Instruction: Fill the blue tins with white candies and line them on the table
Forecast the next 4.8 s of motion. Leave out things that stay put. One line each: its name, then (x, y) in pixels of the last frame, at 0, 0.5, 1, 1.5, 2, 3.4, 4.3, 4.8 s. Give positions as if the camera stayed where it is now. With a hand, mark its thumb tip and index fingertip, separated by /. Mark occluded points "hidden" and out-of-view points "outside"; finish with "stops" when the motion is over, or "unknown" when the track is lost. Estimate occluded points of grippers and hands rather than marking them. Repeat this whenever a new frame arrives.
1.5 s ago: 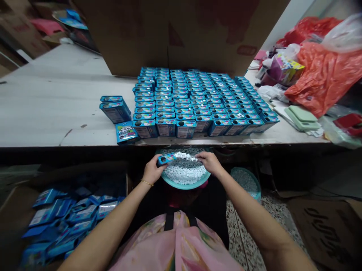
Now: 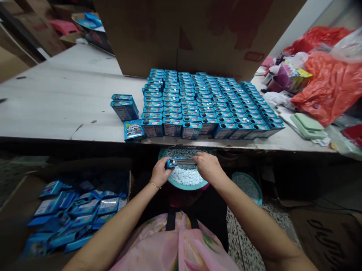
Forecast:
metal scoop: (186, 161) (199, 161) (191, 169) (201, 171) (188, 163) (196, 165) (191, 157) (191, 162)
blue candy tin: (171, 163) (102, 129) (125, 113) stops
blue candy tin: (134, 130) (134, 130) (134, 130) (125, 142) (153, 173) (167, 160) (173, 159) (178, 160)
left hand: (173, 168)/(173, 159) (107, 134)/(99, 127) (116, 119)/(105, 109) (122, 154)/(121, 140) (152, 173)/(150, 166) (168, 161)/(165, 154) (174, 164)/(174, 155) (177, 165)/(178, 156)
right hand: (200, 162)/(195, 163) (211, 164)/(205, 163) (201, 172)/(197, 171) (210, 172)/(205, 171) (189, 166)/(187, 163) (205, 165)/(201, 165) (203, 159)/(197, 158) unknown

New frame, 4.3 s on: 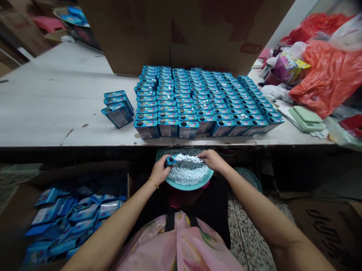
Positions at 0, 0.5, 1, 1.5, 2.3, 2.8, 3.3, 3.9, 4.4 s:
metal scoop: (189, 158) (189, 162) (189, 166) (185, 163) (190, 159) (193, 156) (190, 158) (188, 159) (190, 162)
blue candy tin: (171, 160) (176, 161) (163, 159) (160, 158) (176, 162) (173, 158) (157, 160) (167, 161) (176, 162)
left hand: (172, 166)/(172, 157) (175, 166)/(176, 157) (162, 163)/(159, 155) (160, 162)/(156, 154) (173, 167)/(175, 158) (172, 164)/(171, 156) (157, 163)/(152, 156) (168, 166)/(167, 157) (173, 167)/(175, 158)

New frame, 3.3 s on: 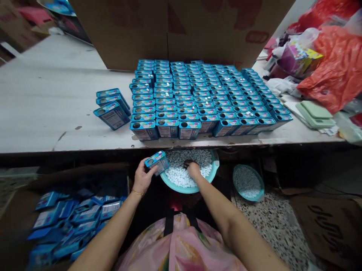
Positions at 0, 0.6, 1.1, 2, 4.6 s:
metal scoop: (192, 161) (189, 162) (192, 165) (197, 171) (189, 179)
blue candy tin: (157, 163) (167, 164) (177, 164) (110, 135) (113, 110)
left hand: (156, 166)/(151, 158) (169, 169)/(167, 160) (174, 171)/(175, 160) (109, 141)/(101, 131) (66, 162)/(70, 156)

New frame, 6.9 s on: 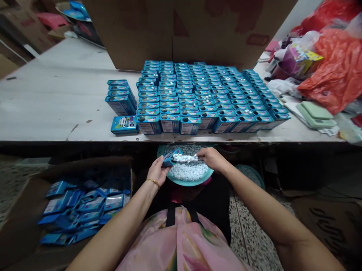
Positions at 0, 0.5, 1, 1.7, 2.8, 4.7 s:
blue candy tin: (171, 157) (175, 156) (159, 156) (175, 157) (164, 157) (164, 157)
left hand: (163, 157)/(163, 157) (166, 155)/(165, 154) (150, 157)/(150, 157) (168, 157)/(167, 157) (156, 159)/(155, 156) (156, 159)/(154, 156)
right hand: (201, 158)/(196, 159) (206, 153)/(202, 154) (190, 163)/(186, 162) (203, 157)/(197, 158) (189, 163)/(185, 160) unknown

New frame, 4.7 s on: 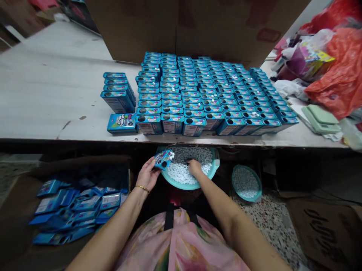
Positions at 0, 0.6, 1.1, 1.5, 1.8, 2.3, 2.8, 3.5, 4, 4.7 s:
metal scoop: hidden (191, 160) (189, 160) (191, 161) (199, 158) (202, 163) (195, 170) (185, 181) (181, 186) (194, 174)
blue candy tin: (164, 159) (171, 158) (172, 158) (176, 158) (175, 160) (170, 163) (139, 155) (101, 105) (113, 107) (120, 106)
blue candy tin: (122, 123) (122, 123) (122, 123) (122, 123) (122, 123) (122, 123) (122, 123) (122, 123) (122, 123) (122, 137)
left hand: (155, 161)/(154, 158) (164, 161)/(161, 159) (167, 159)/(165, 157) (169, 160)/(166, 158) (167, 159)/(165, 157) (165, 161)/(162, 159) (124, 157)/(130, 156) (86, 100)/(95, 105) (103, 103)/(106, 105) (128, 150)/(124, 131)

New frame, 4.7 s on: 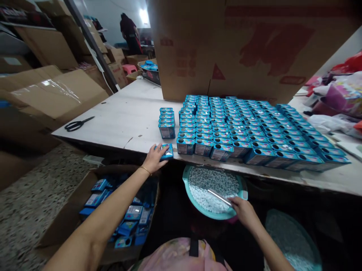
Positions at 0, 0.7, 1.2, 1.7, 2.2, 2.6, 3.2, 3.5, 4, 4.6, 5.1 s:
metal scoop: (221, 198) (221, 183) (212, 182) (220, 183) (223, 181) (217, 190) (224, 187) (223, 186) (225, 184) (223, 193) (216, 187)
blue candy tin: (166, 151) (168, 189) (189, 182) (203, 182) (205, 180) (199, 179) (199, 182) (205, 184) (206, 183) (201, 181) (196, 176)
left hand: (168, 162)/(169, 147) (168, 189)/(171, 181) (191, 186)/(189, 178) (205, 188)/(208, 178) (205, 186)/(207, 177) (200, 183)/(198, 178) (200, 188)/(198, 180) (207, 189)/(208, 180) (205, 189)/(207, 180) (201, 185)/(200, 177) (198, 181)/(195, 173)
right hand: (232, 203)/(225, 200) (227, 187)/(225, 187) (222, 188)/(217, 185) (237, 187)/(229, 186) (239, 183)/(235, 185) (223, 193)/(217, 190) (236, 194)/(231, 192) (239, 191)/(232, 190) (238, 189)/(234, 190) (230, 195)/(225, 194) (228, 192)/(223, 189)

